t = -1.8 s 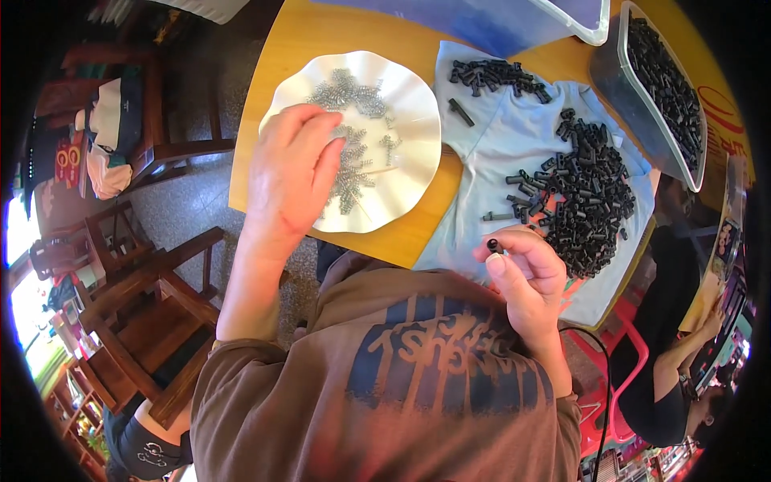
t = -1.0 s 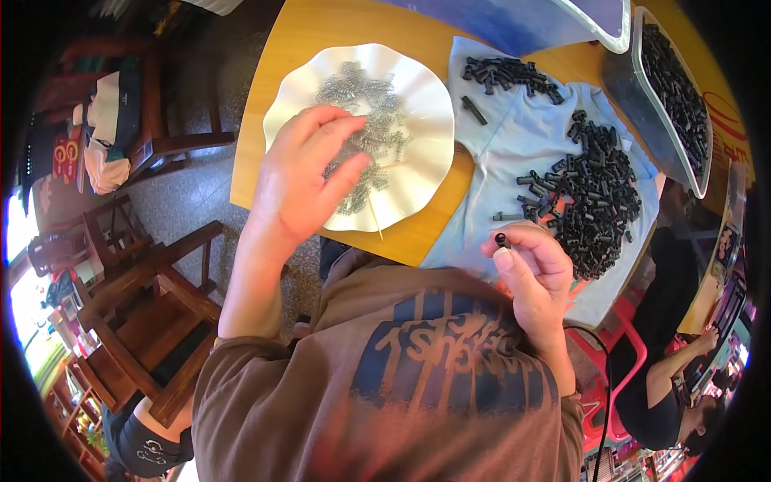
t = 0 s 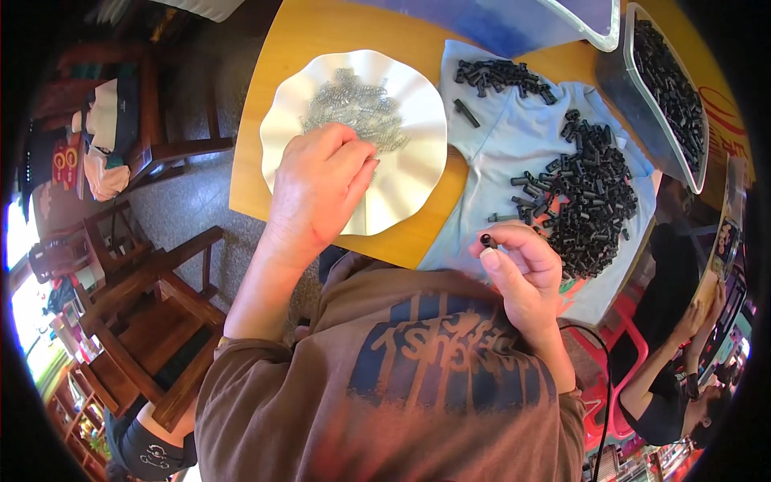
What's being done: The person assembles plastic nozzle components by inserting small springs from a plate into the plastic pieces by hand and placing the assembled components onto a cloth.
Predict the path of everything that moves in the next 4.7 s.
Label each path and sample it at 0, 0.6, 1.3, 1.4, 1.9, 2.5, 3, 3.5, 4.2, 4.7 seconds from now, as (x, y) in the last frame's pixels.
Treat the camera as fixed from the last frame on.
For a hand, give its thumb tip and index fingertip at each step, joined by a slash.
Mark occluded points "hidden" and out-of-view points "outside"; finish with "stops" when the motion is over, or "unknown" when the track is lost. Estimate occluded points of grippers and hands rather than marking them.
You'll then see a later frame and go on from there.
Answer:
black plastic nozzle tube: (488, 241) (481, 226) (485, 239) (486, 241) (488, 259) (501, 242) (503, 229) (509, 225) (500, 216) (548, 234)
small metal spring: hidden hidden (460, 255) (461, 256) (479, 255) (498, 241) hidden hidden hidden (548, 231)
left hand: (367, 166)/(368, 153) (374, 181)/(375, 177) (442, 254)/(453, 238) (444, 256)/(456, 241) (461, 252)/(477, 243) (468, 220)/(503, 198) (470, 106)/(472, 95) (466, 97)/(468, 91) (468, 108)/(467, 99) (515, 240)/(533, 231)
right hand: (484, 254)/(483, 237) (478, 242)/(474, 224) (482, 256)/(478, 225) (483, 260)/(479, 227) (480, 268)/(486, 249) (492, 255)/(502, 236) (497, 238)/(509, 222) (502, 234)/(512, 217) (488, 226)/(495, 208) (539, 253)/(540, 225)

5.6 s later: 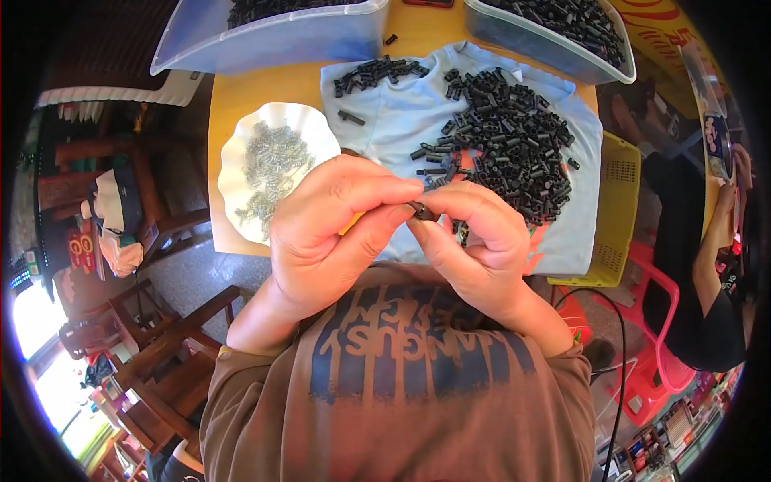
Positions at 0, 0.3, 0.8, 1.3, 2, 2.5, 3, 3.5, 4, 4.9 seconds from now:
black plastic nozzle tube: (424, 213) (424, 212) (421, 235) (424, 225) (427, 239) (421, 237) (418, 233) (416, 243) (417, 241) (418, 230)
small black plastic insert: (414, 206) (415, 205) (418, 228) (416, 220) (419, 232) (414, 232) (416, 231) (413, 231) (411, 231) (418, 225)
left hand: (399, 210)/(409, 185) (402, 204)/(415, 183) (406, 229)/(422, 208) (404, 224)/(411, 203) (402, 228)/(414, 208) (405, 236)/(418, 212) (410, 256)/(422, 203) (423, 261)/(432, 205) (431, 250)/(418, 197) (418, 234)/(422, 173)
right hand: (415, 221)/(419, 208) (417, 220)/(423, 204) (431, 242)/(409, 242) (430, 228)/(435, 207) (430, 257)/(431, 241) (418, 255)/(423, 242) (426, 247)/(418, 242) (431, 243)/(415, 247) (440, 225)/(411, 251) (436, 220)/(416, 236)

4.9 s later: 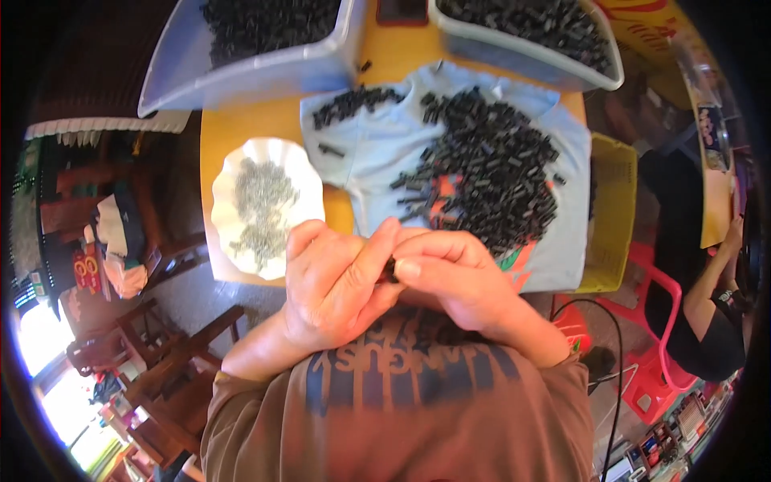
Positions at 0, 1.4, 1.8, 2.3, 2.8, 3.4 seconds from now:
light blue T-shirt cloth: (446, 175) (437, 180) (424, 178) (424, 178) (437, 183) (432, 182)
left hand: (395, 269)/(390, 217) (364, 176)/(365, 145) (316, 197)/(315, 176) (293, 178)/(292, 163) (313, 113)/(307, 103) (300, 111)/(294, 108)
right hand: (406, 260)/(389, 275) (413, 88)/(412, 81) (377, 69)/(374, 61) (389, 115)/(383, 104) (418, 87)/(415, 85) (412, 77)/(410, 70)

